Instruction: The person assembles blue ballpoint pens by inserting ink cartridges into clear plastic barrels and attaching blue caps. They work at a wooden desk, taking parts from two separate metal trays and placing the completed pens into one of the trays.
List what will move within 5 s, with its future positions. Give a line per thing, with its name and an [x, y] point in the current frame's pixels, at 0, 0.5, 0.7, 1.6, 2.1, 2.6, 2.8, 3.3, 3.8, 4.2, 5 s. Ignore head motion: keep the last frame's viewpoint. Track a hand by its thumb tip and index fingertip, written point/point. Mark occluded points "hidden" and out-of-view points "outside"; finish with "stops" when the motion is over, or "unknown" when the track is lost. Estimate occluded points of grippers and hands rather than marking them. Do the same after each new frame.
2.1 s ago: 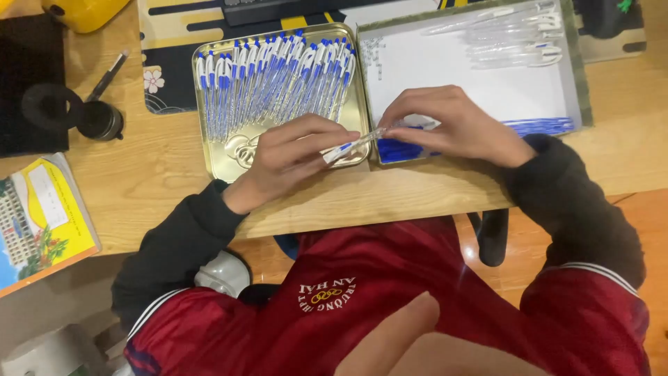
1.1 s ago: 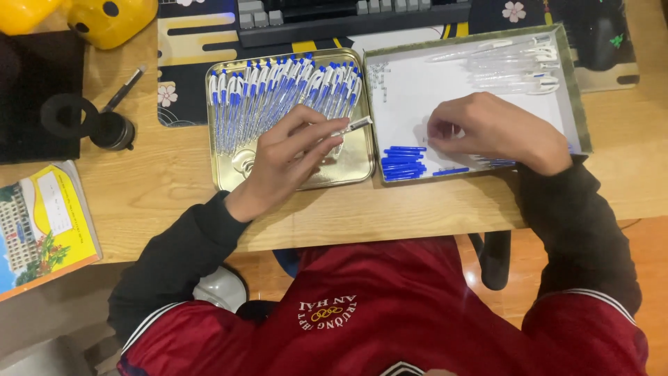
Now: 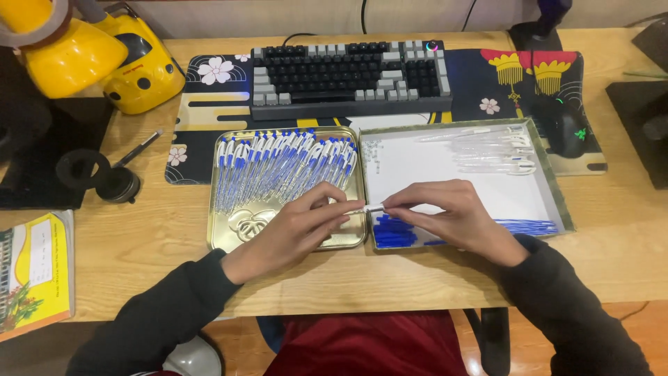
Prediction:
clear pen barrel with white clip: [350, 212] [378, 207] [384, 207] [376, 202] [373, 202] [375, 206] [375, 206] [373, 209] [376, 207] [374, 202] [369, 197]
blue ink cartridge: hidden hidden hidden hidden [508, 206] [458, 200] [454, 200] [448, 204] [422, 206] [376, 202] hidden
left hand: [344, 219]/[363, 205] [341, 223]/[359, 210] [344, 228]/[357, 215] [338, 218]/[348, 204] [337, 217]/[347, 204] [338, 219]/[348, 205] [339, 220]/[348, 206] [338, 219]/[348, 205] [338, 217]/[349, 207] [336, 213]/[347, 204] [334, 214]/[343, 198]
right hand: [392, 211]/[382, 209] [412, 203]/[405, 195] [421, 199]/[416, 193] [502, 226]/[500, 227] [486, 211]/[482, 210] [441, 212]/[434, 204] [429, 211]/[424, 204] [446, 194]/[469, 218] [451, 211]/[427, 214] [427, 202]/[420, 199] [441, 196]/[430, 184]

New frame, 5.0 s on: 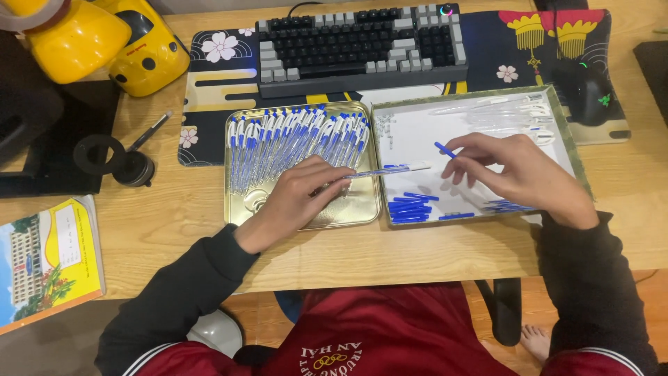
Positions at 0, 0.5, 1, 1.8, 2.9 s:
clear pen barrel with white clip: [382, 171] [383, 172] [383, 168] [386, 179] [397, 194]
blue pen cap: [447, 151] [451, 153] [446, 157] [435, 174] hidden
left hand: [346, 189]/[355, 173] [345, 188]/[355, 173] [346, 186]/[354, 171] [351, 193]/[363, 182] [354, 198]/[362, 189]
right hand: [457, 168]/[445, 156] [455, 154]/[440, 161] [458, 157]/[434, 157] [436, 165]/[420, 190] [449, 198]/[414, 185]

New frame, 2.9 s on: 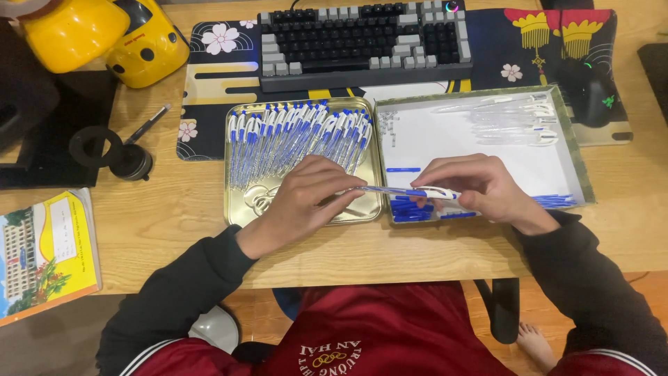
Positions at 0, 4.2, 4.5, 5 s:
clear pen barrel with white clip: [402, 191] [362, 148] stops
left hand: [358, 195]/[366, 186] [187, 69]/[225, 98] [196, 61]/[226, 88] [226, 52]/[251, 79]

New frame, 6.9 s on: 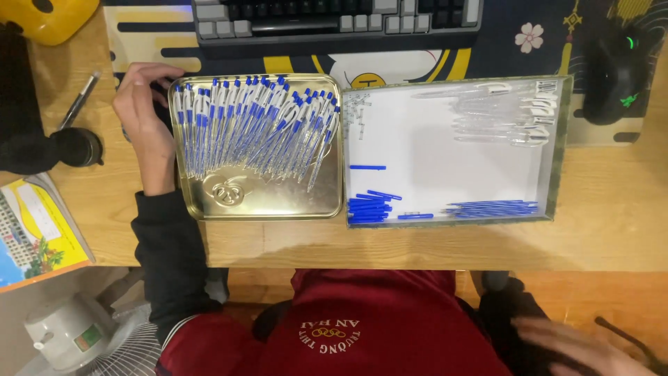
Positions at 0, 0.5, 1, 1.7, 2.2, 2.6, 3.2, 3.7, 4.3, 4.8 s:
clear pen barrel with white clip: hidden hidden hidden hidden [493, 114] [491, 126] [425, 184] [426, 185] [420, 187] [399, 191]
left hand: [139, 75]/[180, 76] [165, 94]/[189, 85] [171, 107]/[193, 95] [176, 114]/[189, 99] [257, 157]/[262, 149] [284, 165]/[288, 158] [357, 170]/[361, 163] [336, 151]/[353, 154] [363, 153]/[373, 150] [394, 193]/[415, 183]
right hand: [537, 346]/[509, 316] [594, 279]/[580, 270] [559, 137]/[551, 134] [495, 147]/[496, 129] [492, 136]/[494, 125] [495, 144]/[498, 137] [427, 191]/[421, 179] [425, 190]/[419, 178] [414, 198]/[407, 191] [405, 200]/[400, 190]

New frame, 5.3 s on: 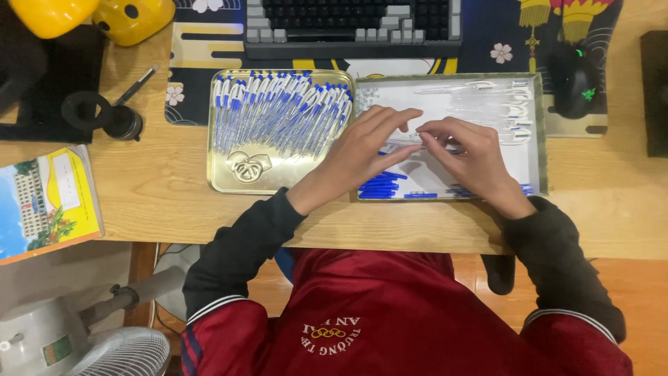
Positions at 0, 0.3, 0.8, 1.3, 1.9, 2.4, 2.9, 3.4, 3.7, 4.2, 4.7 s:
clear pen barrel with white clip: [409, 141] [411, 138] [412, 136] [403, 111] [402, 113] [421, 111] stops
left hand: [416, 150]/[425, 116] [406, 146]/[414, 132] [406, 147]/[411, 133] [391, 124]/[398, 115] [391, 127]/[395, 113] stops
right hand: [421, 139]/[418, 131] [428, 132]/[425, 126] [429, 133]/[426, 126] [483, 100]/[473, 95] [477, 97]/[471, 95] [473, 99]/[470, 98] [469, 100]/[466, 98] [467, 100]/[465, 99] [471, 98]/[467, 98] [466, 104]/[463, 101] [478, 99]/[473, 97]

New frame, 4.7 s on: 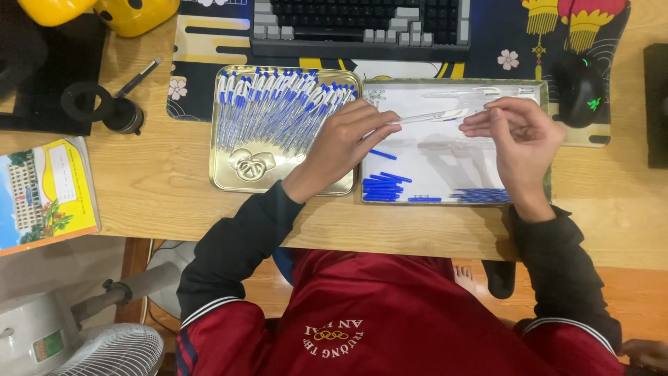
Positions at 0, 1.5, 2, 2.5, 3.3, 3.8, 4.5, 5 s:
blue ink cartridge: hidden hidden hidden hidden hidden hidden [482, 120] [465, 87]
right hand: [489, 107]/[484, 105] [464, 129]/[462, 121] [466, 171]/[460, 155] [467, 186]/[465, 184] [460, 187]/[452, 183] [462, 163]/[461, 160] [474, 149]/[470, 141] [472, 129]/[471, 101]

